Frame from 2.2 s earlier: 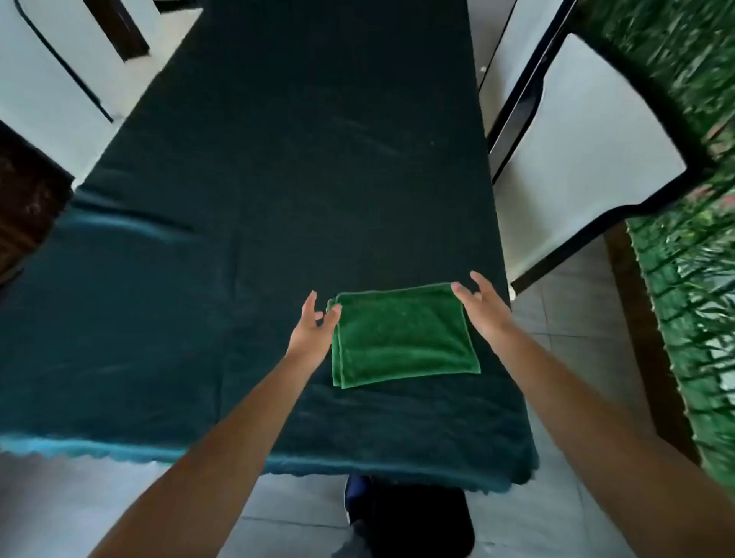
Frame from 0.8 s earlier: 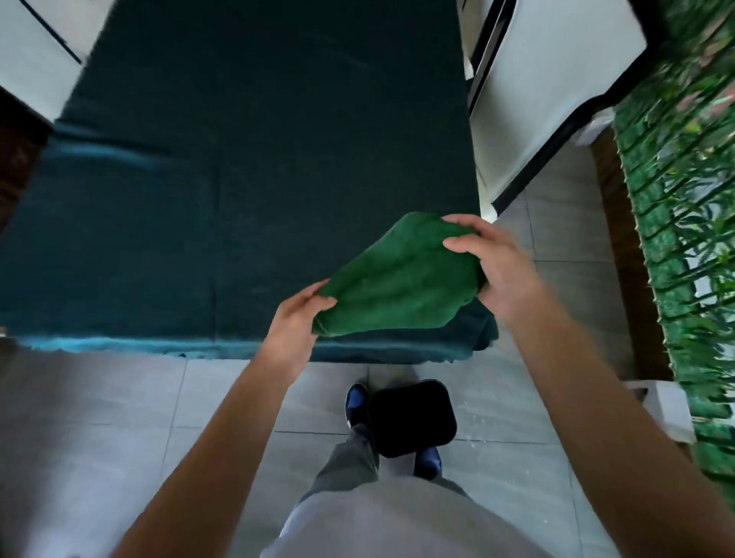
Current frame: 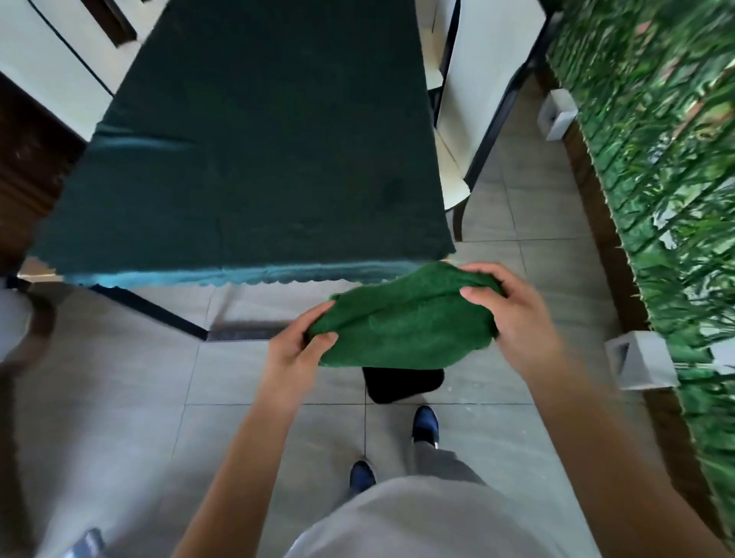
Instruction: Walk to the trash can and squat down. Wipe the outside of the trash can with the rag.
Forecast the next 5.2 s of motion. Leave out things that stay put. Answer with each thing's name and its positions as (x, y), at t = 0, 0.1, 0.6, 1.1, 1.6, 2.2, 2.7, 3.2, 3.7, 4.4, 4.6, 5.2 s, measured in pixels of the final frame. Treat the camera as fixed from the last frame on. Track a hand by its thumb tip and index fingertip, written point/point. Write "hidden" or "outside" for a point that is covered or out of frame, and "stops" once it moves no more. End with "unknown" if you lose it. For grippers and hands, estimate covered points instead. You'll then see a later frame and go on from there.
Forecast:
green rag: (405, 319) (400, 346) (415, 450) (448, 476) (400, 404) (400, 412) (414, 427) (416, 441) (427, 460) (432, 453) (432, 447) (448, 427)
left hand: (331, 336)/(333, 306) (329, 356)/(334, 328) (364, 460)/(365, 433) (385, 475)/(389, 453) (355, 402)/(363, 391) (371, 394)/(381, 389) (404, 406)/(418, 406) (406, 403)/(416, 391) (423, 423)/(414, 400) (430, 435)/(433, 421) (429, 429)/(428, 407) (404, 404)/(406, 391)
right hand: (461, 295)/(459, 273) (455, 319)/(454, 298) (441, 410)/(439, 390) (472, 444)/(468, 426) (431, 402)/(432, 391) (429, 411)/(429, 403) (431, 430)/(429, 426) (423, 430)/(420, 423) (431, 429)/(434, 426) (439, 437)/(426, 415) (432, 435)/(429, 416) (456, 414)/(453, 408)

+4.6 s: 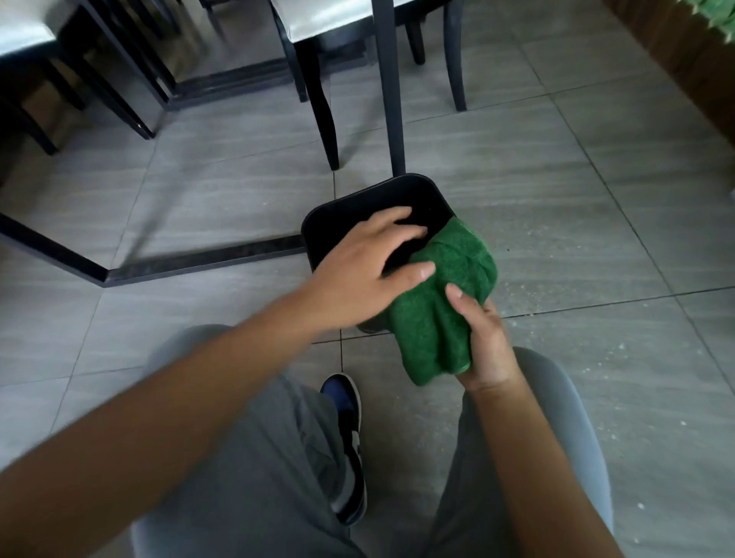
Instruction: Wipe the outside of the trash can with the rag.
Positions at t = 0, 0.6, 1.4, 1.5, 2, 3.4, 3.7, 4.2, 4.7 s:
green rag: (442, 299) (480, 287) (473, 266) (458, 272) (421, 293) (466, 305) (399, 256) (464, 292) (440, 313)
black trash can: (373, 244) (378, 249) (391, 318) (388, 318) (385, 321) (399, 319) (403, 312) (398, 315) (406, 318)
left hand: (429, 264)/(423, 228) (386, 287)/(391, 270) (341, 276)/(347, 277) (338, 275)/(345, 275) (337, 271)/(340, 284) (346, 279)/(350, 279) (348, 279)/(350, 282) (344, 284)/(347, 287) (346, 284)/(350, 292)
right hand: (442, 283)/(432, 267) (495, 266)/(487, 262) (469, 253)/(473, 230) (453, 261)/(455, 238) (398, 295)/(413, 278) (459, 305)/(479, 294) (385, 256)/(397, 240) (447, 284)/(463, 273) (419, 324)/(430, 301)

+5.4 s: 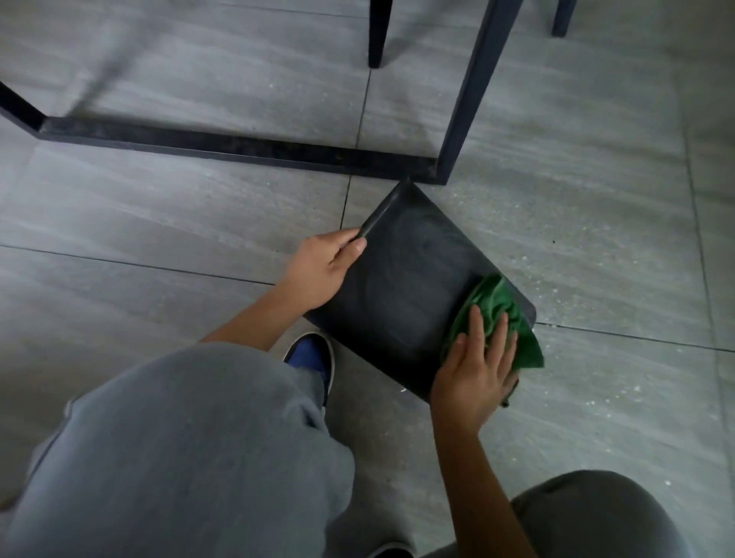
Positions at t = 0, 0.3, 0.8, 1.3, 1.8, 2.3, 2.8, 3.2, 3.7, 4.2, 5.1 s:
green rag: (494, 334) (485, 314) (520, 261) (460, 278) (487, 259) (457, 265) (456, 285) (454, 293) (427, 221) (526, 276) (389, 253)
black trash can: (416, 295) (413, 289) (411, 284) (405, 285) (403, 287) (409, 292) (406, 295) (408, 294) (421, 304) (416, 299) (420, 279)
left hand: (362, 238)/(367, 242) (357, 235)/(359, 247) (353, 232)/(354, 243) (348, 233)/(347, 241) (346, 234)/(346, 237) (351, 239)/(350, 241) (350, 235)/(348, 237) (355, 238)/(351, 241) (367, 241)/(365, 240) (366, 245)/(365, 248) (351, 232)/(350, 237)
right hand: (461, 336)/(474, 311) (478, 311)/(533, 298) (522, 258)/(531, 246) (444, 284)/(462, 262) (487, 256)/(503, 243) (450, 271)/(464, 248) (488, 278)/(483, 270) (423, 291)/(458, 266) (401, 199)/(409, 193) (518, 281)/(528, 278) (374, 275)/(388, 265)

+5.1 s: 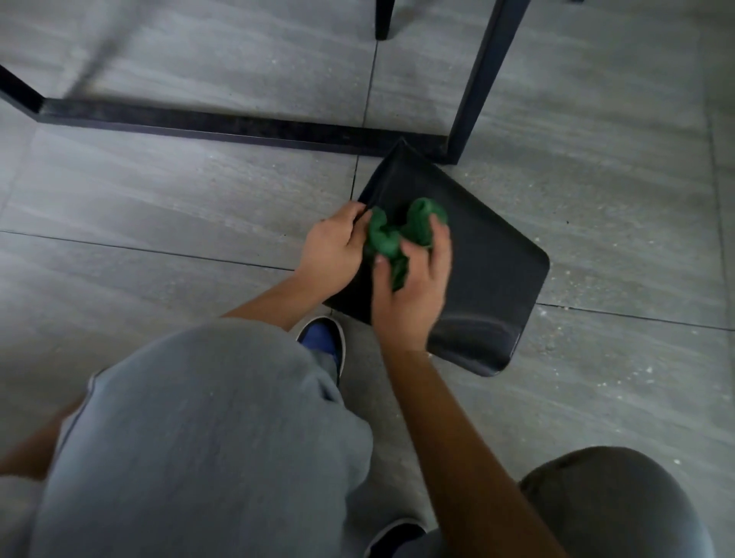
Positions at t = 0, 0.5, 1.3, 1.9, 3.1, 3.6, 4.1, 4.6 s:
green rag: (403, 236) (536, 292) (522, 306) (485, 305) (565, 305) (574, 305) (565, 274) (524, 289)
black trash can: (434, 262) (429, 269) (423, 267) (425, 258) (443, 258) (458, 261) (435, 264) (423, 263)
left hand: (364, 215)/(363, 220) (361, 218)/(362, 228) (367, 224)/(366, 224) (370, 283)/(386, 249) (422, 224)/(453, 165) (424, 200)/(438, 122) (371, 203)/(382, 162) (356, 202)/(368, 160)
right hand: (388, 259)/(401, 249) (524, 302)/(538, 307) (519, 316)/(537, 301) (506, 298)/(517, 279) (603, 278)/(603, 262) (621, 291)/(622, 271) (615, 256)/(605, 234) (575, 264)/(572, 250)

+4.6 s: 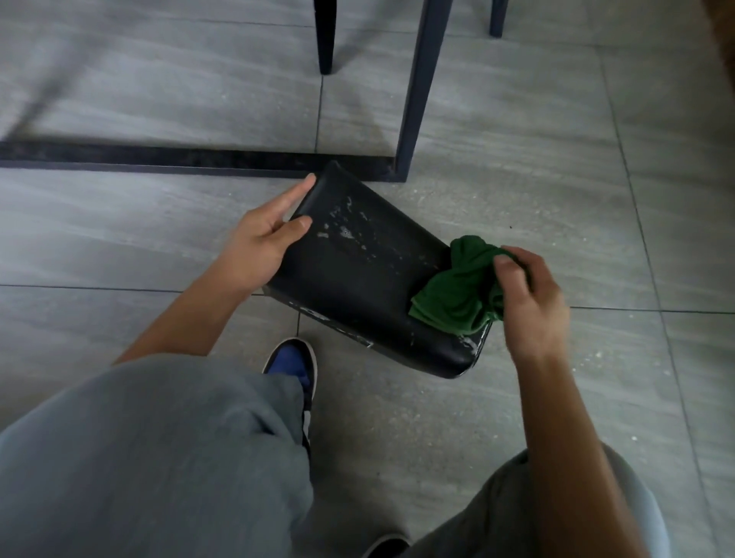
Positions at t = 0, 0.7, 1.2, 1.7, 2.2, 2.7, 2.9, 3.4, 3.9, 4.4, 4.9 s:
green rag: (467, 286) (455, 281) (411, 256) (377, 212) (490, 298) (468, 310) (465, 305) (350, 233) (443, 284) (436, 285) (395, 278)
black trash can: (373, 272) (380, 272) (389, 288) (403, 294) (387, 287) (383, 276) (380, 277) (399, 287) (383, 266) (389, 262) (399, 269)
left hand: (304, 219)/(312, 179) (307, 208)/(324, 195) (307, 225)/(318, 209) (323, 228)/(338, 209) (308, 218)/(323, 203) (304, 211)/(317, 195) (307, 214)/(317, 197) (298, 203)/(333, 233) (305, 211)/(321, 196) (319, 204)/(329, 192) (325, 210)/(338, 203)
right hand: (505, 259)/(504, 248) (415, 290)/(442, 255) (387, 289)/(393, 255) (344, 242)/(347, 203) (482, 316)/(485, 282) (484, 309)/(502, 285) (458, 303)/(479, 271) (324, 271)/(318, 240) (434, 305)/(431, 287) (428, 309)/(420, 294) (381, 306)/(373, 298)

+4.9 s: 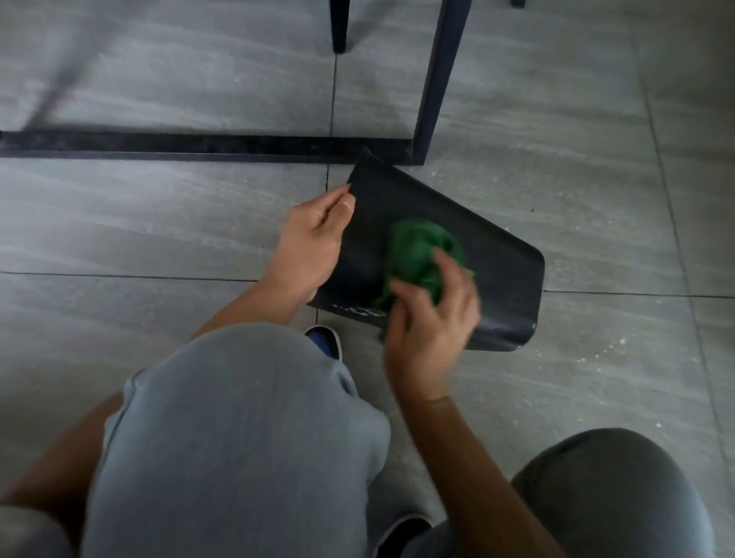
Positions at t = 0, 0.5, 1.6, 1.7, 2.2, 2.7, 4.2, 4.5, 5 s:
green rag: (420, 265) (537, 286) (531, 269) (503, 255) (547, 293) (484, 264) (448, 225) (379, 266) (511, 282)
black trash can: (425, 255) (430, 248) (427, 258) (423, 255) (429, 258) (423, 255) (424, 248) (427, 251) (439, 239)
left hand: (350, 196)/(362, 188) (351, 198)/(361, 184) (339, 206)/(353, 196) (338, 204)/(354, 194) (337, 204)/(350, 192) (341, 201)/(354, 191) (339, 196)/(342, 171) (336, 191)/(343, 171) (392, 236)/(403, 171)
right hand: (407, 293)/(398, 285) (535, 305)/(530, 295) (531, 278)/(545, 241) (504, 260)/(540, 213) (547, 301)/(577, 279) (470, 280)/(498, 250) (438, 236)/(453, 199) (381, 291)/(380, 256) (516, 271)/(530, 242)

